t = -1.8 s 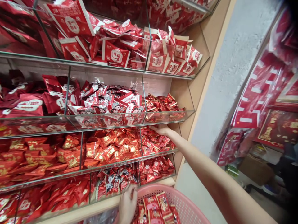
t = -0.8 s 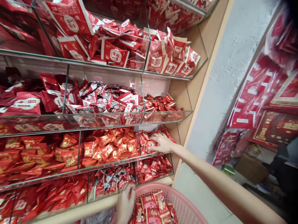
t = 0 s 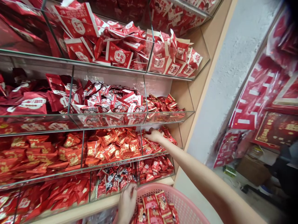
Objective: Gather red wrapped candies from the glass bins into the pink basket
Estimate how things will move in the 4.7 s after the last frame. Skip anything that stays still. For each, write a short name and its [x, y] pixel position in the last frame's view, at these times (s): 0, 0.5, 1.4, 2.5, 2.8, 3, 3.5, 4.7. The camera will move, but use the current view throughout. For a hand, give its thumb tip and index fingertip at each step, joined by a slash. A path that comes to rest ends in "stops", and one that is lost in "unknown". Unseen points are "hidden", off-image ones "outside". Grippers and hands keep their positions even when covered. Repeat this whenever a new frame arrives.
pink plastic basket: [161, 212] [161, 213] [162, 216] outside outside outside outside outside
first handful of red wrapped candies: [148, 133] [145, 133] [146, 137] [167, 216] [150, 206] [144, 202] [142, 203] hidden
right hand: [144, 135]/[149, 132] [140, 138]/[144, 131] [139, 140]/[145, 138] [163, 202]/[161, 205] [146, 205]/[149, 201] [142, 204]/[144, 198] [137, 204]/[140, 203] [153, 185]/[155, 187]

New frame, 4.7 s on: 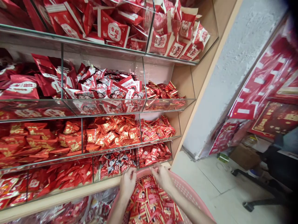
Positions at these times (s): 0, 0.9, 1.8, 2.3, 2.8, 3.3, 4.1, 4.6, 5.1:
pink plastic basket: [159, 205] [159, 199] [159, 199] [159, 198] [159, 194] [157, 184] [158, 183] [159, 186] [159, 194]
second handful of red wrapped candies: hidden hidden hidden hidden [146, 131] [158, 124] [156, 128] [152, 130] [158, 123]
right hand: [151, 168]/[153, 170] [146, 133]/[149, 129] [140, 134]/[145, 129] unknown

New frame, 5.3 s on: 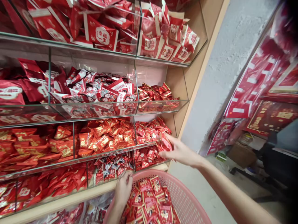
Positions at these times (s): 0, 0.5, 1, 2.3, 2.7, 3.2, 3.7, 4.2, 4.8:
pink plastic basket: [156, 205] [157, 210] [157, 210] [157, 216] [157, 216] [157, 218] [159, 220] stops
second handful of red wrapped candies: [164, 144] [176, 199] [166, 186] [166, 206] hidden hidden hidden hidden hidden
right hand: [161, 153]/[157, 142] [170, 202]/[167, 192] [170, 193]/[168, 184] [171, 215]/[161, 197] [166, 211]/[157, 206] [167, 218]/[160, 207] outside outside [150, 220]/[140, 208]

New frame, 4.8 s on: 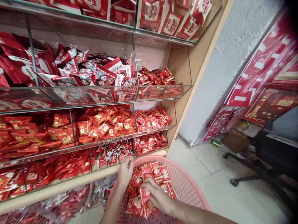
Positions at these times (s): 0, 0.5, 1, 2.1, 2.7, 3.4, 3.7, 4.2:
right hand: [150, 196]/[141, 187] [148, 187]/[148, 176] [155, 196]/[148, 193] [146, 219]/[147, 216] [158, 205]/[153, 205] [157, 201]/[152, 200] [150, 211]/[152, 198] [139, 213]/[143, 196]

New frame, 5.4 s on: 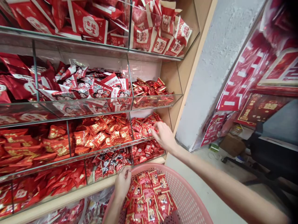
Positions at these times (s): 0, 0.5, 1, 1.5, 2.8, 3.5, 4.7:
pink plastic basket: [157, 203] [156, 196] [156, 193] [155, 193] [153, 187] [152, 187] [154, 202]
third handful of red wrapped candies: hidden hidden hidden [145, 127] [137, 129] [139, 123] [155, 171]
right hand: [151, 131]/[153, 129] [141, 132]/[148, 124] [141, 134]/[148, 125] [142, 135]/[147, 125] [139, 142]/[136, 129] [135, 126]/[136, 125] [157, 181]/[153, 170]

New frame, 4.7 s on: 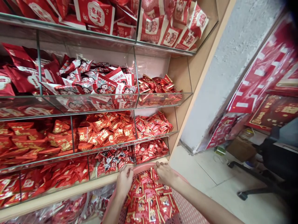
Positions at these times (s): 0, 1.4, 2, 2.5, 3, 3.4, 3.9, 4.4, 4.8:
pink plastic basket: [156, 203] [156, 206] [156, 205] [157, 207] [159, 210] [159, 209] [158, 207] [157, 201] [158, 198]
third handful of red wrapped candies: [157, 171] [159, 170] [156, 170] [161, 166] hidden hidden hidden hidden hidden
right hand: [159, 181]/[155, 170] [161, 180]/[157, 169] [159, 179]/[154, 169] [159, 172]/[160, 165] [145, 220]/[143, 204] [145, 220]/[145, 204] [144, 217]/[144, 202] [146, 176]/[147, 169] [152, 122]/[156, 117]

